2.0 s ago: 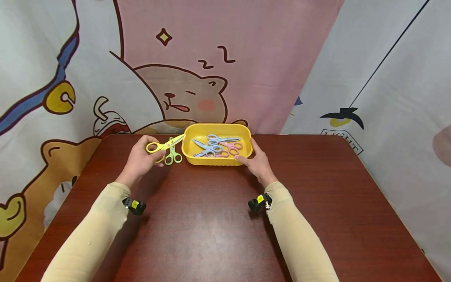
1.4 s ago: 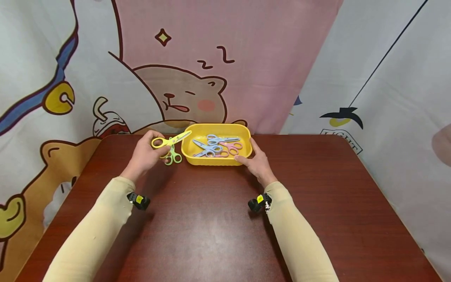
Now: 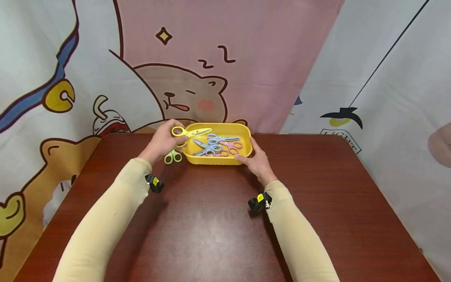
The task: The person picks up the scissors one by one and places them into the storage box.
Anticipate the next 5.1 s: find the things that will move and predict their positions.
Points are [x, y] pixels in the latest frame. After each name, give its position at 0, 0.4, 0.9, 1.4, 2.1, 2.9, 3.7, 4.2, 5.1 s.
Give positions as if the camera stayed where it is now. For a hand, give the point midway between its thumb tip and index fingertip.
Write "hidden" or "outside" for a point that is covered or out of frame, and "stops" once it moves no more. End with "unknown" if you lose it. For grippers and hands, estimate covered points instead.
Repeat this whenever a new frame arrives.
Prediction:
yellow scissors: [191, 134] [196, 133] [203, 133] [207, 132] [214, 134] [217, 140] stops
left hand: [191, 134] [195, 133] [202, 131] [208, 130] [214, 131] [215, 135] [208, 132] [201, 130] [187, 131]

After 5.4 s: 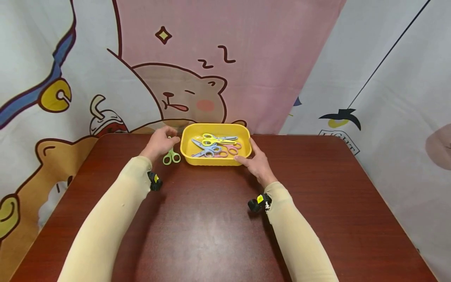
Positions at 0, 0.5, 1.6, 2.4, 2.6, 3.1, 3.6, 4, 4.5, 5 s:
left hand: [182, 135] [178, 140] [175, 151] [176, 157] [175, 159] [174, 162] [170, 159] [170, 159] [170, 156] [168, 154]

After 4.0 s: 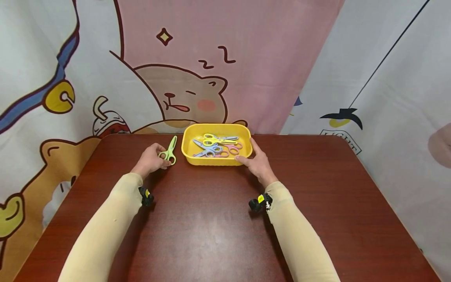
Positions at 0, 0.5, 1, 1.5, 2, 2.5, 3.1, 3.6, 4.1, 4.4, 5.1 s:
light green scissors: [169, 151] [169, 152] [169, 152] [167, 149] [165, 145] [168, 138] [175, 135] [182, 134] [189, 133] [194, 132] [206, 134]
left hand: [172, 159] [171, 156] [170, 154] [166, 151] [162, 148] [166, 141] [172, 137] [176, 134] [184, 132] [188, 131] [199, 130]

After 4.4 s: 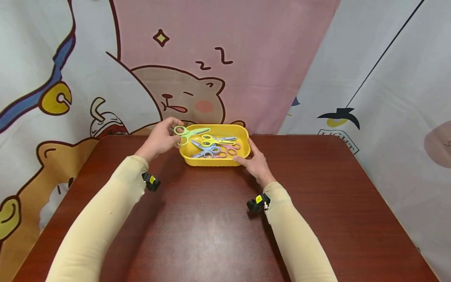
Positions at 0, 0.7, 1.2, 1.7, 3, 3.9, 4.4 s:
light green scissors: [192, 133] [204, 134] [210, 135] [215, 136] [217, 145] stops
left hand: [186, 132] [197, 131] [203, 131] [208, 132] [212, 141] [205, 141] [202, 139]

